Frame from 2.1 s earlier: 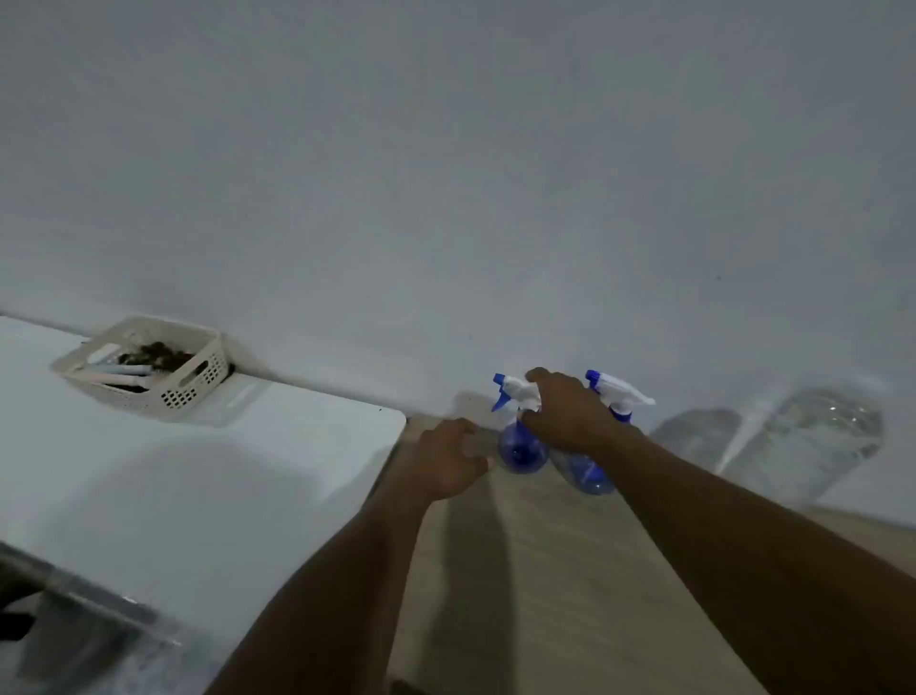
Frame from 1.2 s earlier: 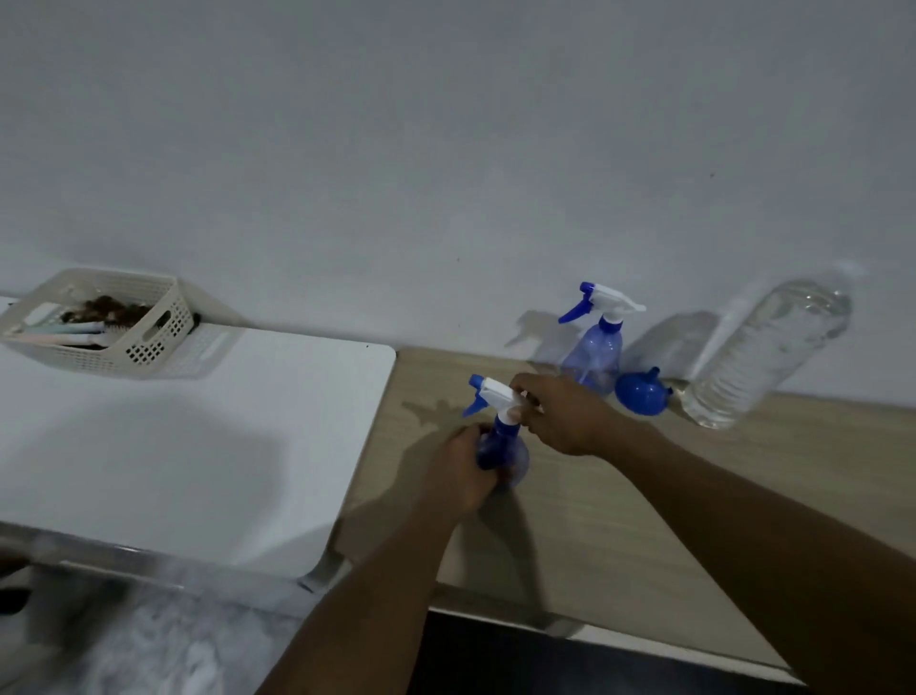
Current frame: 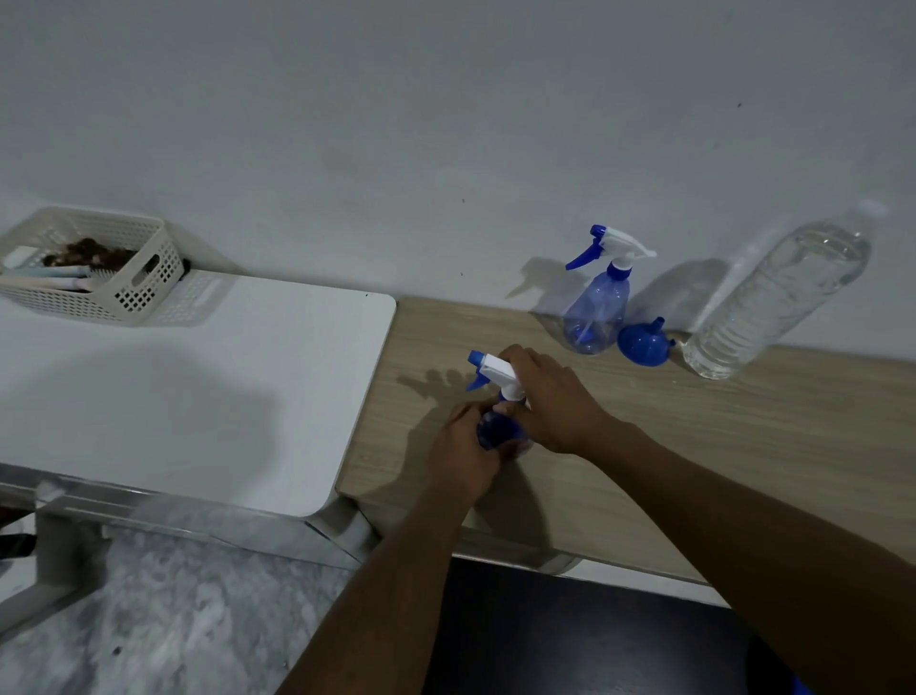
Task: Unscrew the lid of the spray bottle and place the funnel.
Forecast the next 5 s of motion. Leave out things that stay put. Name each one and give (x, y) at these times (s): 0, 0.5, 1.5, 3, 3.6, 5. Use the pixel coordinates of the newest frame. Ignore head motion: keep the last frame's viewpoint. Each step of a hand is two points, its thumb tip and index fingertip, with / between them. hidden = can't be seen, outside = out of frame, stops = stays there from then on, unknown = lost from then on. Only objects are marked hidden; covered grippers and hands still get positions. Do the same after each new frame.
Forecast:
round blue spray bottle: (499, 430) (503, 431) (521, 431) (532, 416) (532, 417) (536, 433)
white spray head with light blue trigger: (497, 373) (504, 375) (595, 253) (604, 472) stops
blue funnel: (644, 342) (644, 342) (644, 342) (627, 360) (637, 325) (553, 377)
left hand: (529, 443)/(500, 407) (531, 445)/(500, 407) (542, 456)/(512, 413) (554, 436)/(522, 396) (553, 437)/(525, 399) (556, 453)/(524, 407)
right hand: (498, 408)/(500, 365) (505, 414)/(507, 364) (590, 279)/(601, 264) (624, 374)/(644, 343) (623, 318)/(647, 288) (557, 418)/(586, 394)

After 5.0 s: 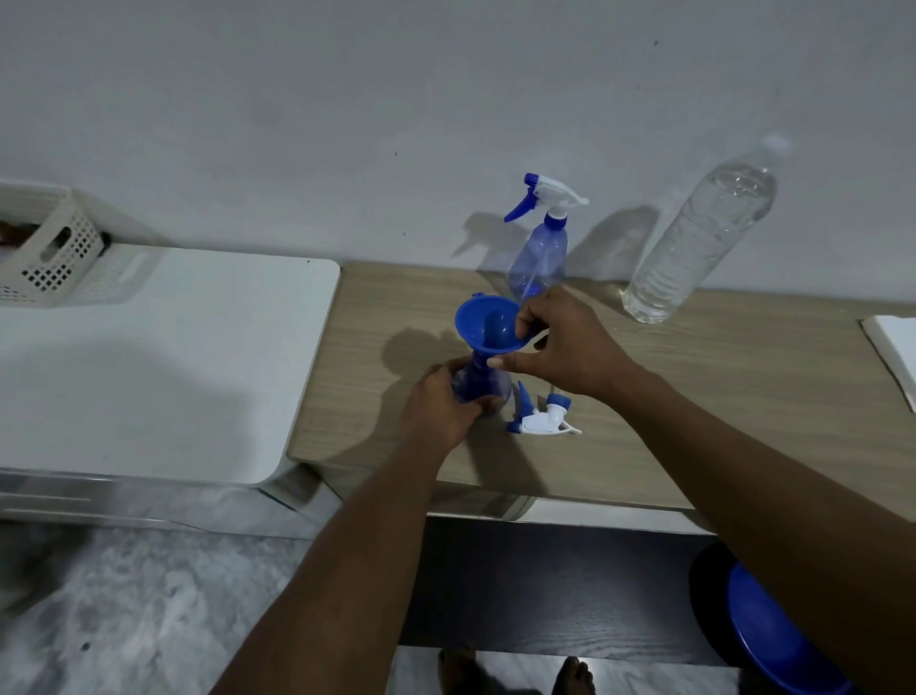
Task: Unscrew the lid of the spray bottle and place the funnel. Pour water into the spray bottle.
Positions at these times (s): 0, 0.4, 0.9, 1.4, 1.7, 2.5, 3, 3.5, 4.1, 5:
large clear water bottle: (701, 239) (701, 239) (701, 239) (701, 239) (701, 239) (708, 266) (692, 346) (688, 348) (694, 349) (708, 353)
white bottle cap: (774, 146) (774, 146) (774, 146) (774, 146) (774, 146) (782, 188) (809, 250) (821, 253) (890, 186) (701, 434)
left hand: (501, 400)/(470, 360) (499, 398)/(474, 364) (497, 403)/(457, 356) (482, 407)/(447, 400) (552, 430)/(526, 446) (796, 302)/(720, 230) (807, 360)/(718, 272) (789, 366)/(710, 284) (793, 374)/(716, 291) (813, 358)/(713, 297)
right hand: (495, 363)/(521, 338) (480, 370)/(500, 331) (475, 367)/(496, 300) (570, 311)/(592, 280) (699, 251)/(712, 240) (769, 192)/(775, 180) (770, 248)/(799, 238) (792, 265)/(804, 236) (881, 206)/(874, 171) (737, 416)/(733, 323)

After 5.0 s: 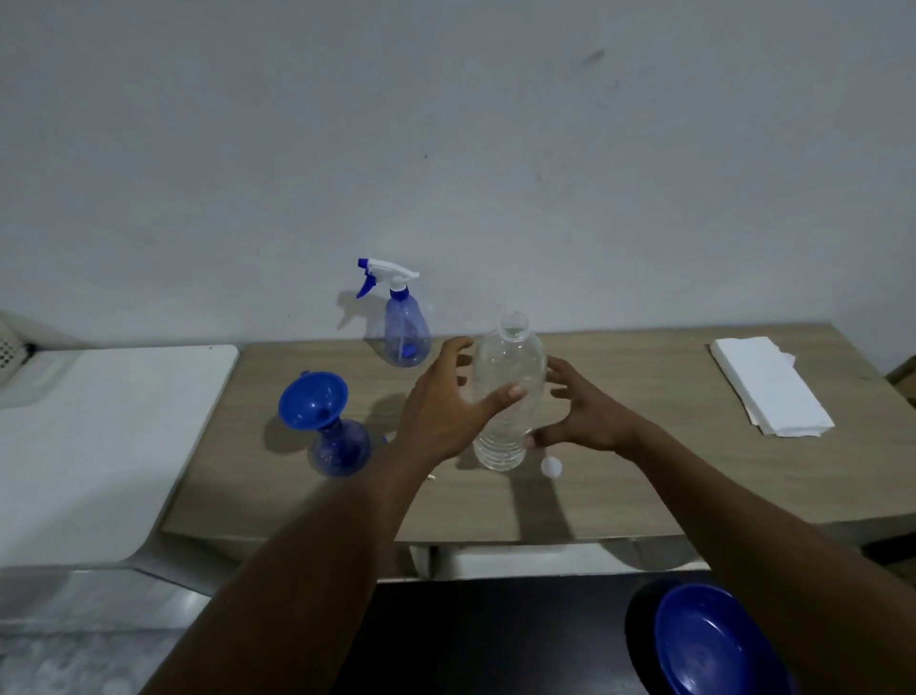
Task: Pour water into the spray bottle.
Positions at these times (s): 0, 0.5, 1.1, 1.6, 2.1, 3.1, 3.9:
large clear water bottle: (507, 393) (492, 391) (443, 392) (421, 401) (429, 410) (433, 398) (420, 375)
left hand: (527, 389)/(481, 346) (357, 482)/(337, 482) (352, 462)/(333, 425) (350, 465)/(332, 433) (350, 465)/(338, 425) stops
right hand: (525, 445)/(534, 364) (461, 403)/(487, 368) (414, 406)/(444, 343) (392, 429)/(405, 350) (405, 431)/(404, 356) (413, 420)/(404, 350) (394, 388)/(432, 327)

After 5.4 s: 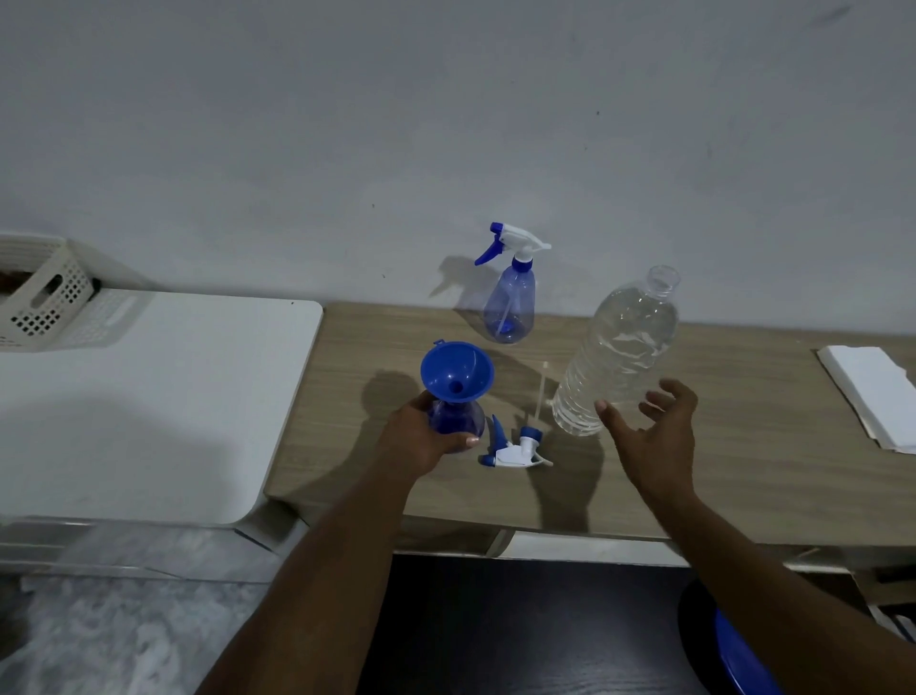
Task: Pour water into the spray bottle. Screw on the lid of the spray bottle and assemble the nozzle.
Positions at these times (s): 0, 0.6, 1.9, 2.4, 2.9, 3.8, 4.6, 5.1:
round blue spray bottle: (457, 418) (446, 425) (429, 420) (437, 427) (443, 431) (440, 435) stops
white spray head with light blue trigger: (514, 453) (514, 453) (512, 456) (508, 361) (461, 313) (412, 385) (432, 386) (431, 385)
blue funnel: (457, 371) (432, 369) (458, 392) stops
left hand: (477, 442)/(457, 403) (468, 448)/(441, 407) (449, 450)/(425, 409) (462, 458)/(436, 415) (465, 460)/(444, 421) (473, 460)/(444, 412) (462, 461)/(438, 422) (461, 455)/(443, 426)
right hand: (601, 403)/(656, 382) (424, 402)/(424, 350) (501, 471)/(506, 436) (504, 330)/(505, 347) (451, 282)/(453, 294) (419, 386)/(409, 378) (422, 417)/(435, 381) (431, 421)/(436, 383)

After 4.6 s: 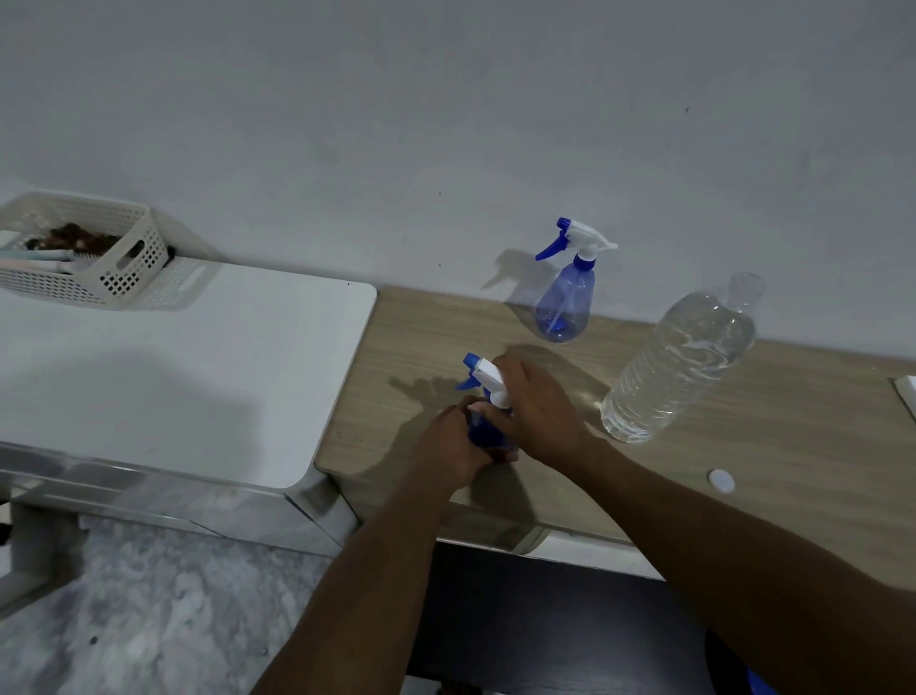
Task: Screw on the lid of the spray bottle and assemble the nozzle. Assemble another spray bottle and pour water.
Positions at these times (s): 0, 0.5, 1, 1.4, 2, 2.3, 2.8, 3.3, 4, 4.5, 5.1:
round blue spray bottle: (488, 431) (486, 429) (491, 432) (486, 431) (535, 477) (591, 512) (600, 511) (599, 514) (470, 287) (472, 304) (476, 305)
white spray head with light blue trigger: (488, 377) (489, 376) (489, 377) (490, 377) (555, 370) (559, 392) (544, 401) (536, 408) (471, 215) (469, 249) (472, 251)
left hand: (508, 455)/(486, 414) (508, 449)/(490, 417) (515, 458)/(498, 417) (521, 458)/(500, 416) (547, 484)/(540, 450) (488, 450)/(480, 428) (419, 411)/(411, 400) (414, 413)/(406, 402) (435, 350)/(428, 331) (443, 328)/(438, 313) (485, 329)/(482, 319)
right hand: (475, 406)/(491, 372) (485, 412)/(492, 374) (473, 412)/(498, 377) (483, 412)/(497, 379) (518, 376)/(522, 366) (530, 395)/(526, 409) (515, 405)/(527, 429) (512, 412)/(522, 414) (484, 226)/(488, 225) (484, 258)/(483, 255) (556, 251)/(579, 228)

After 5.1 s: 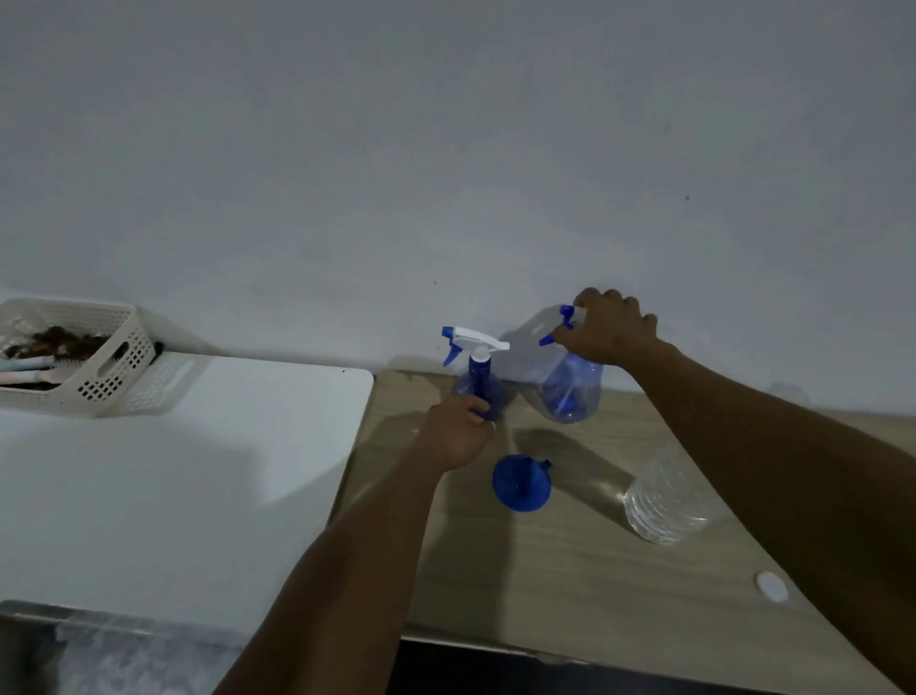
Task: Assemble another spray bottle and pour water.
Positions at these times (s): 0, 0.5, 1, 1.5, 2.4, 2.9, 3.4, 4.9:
tapered blue spray bottle: (571, 385) (559, 373) (482, 514) (483, 538) stops
white spray head with dark blue trigger: (571, 318) (562, 274) (473, 449) (467, 488) (471, 489) (467, 487) (468, 485) (567, 598)
left hand: (491, 427)/(486, 413) (533, 410)/(510, 382) (497, 537)/(470, 480) (499, 561)/(469, 514) stops
right hand: (560, 337)/(582, 310) (565, 305)/(569, 278) (494, 471)/(487, 447) (473, 522)/(478, 488) (471, 541)/(487, 481) (476, 528)/(479, 479) (471, 529)/(477, 472) (571, 571)/(559, 528)

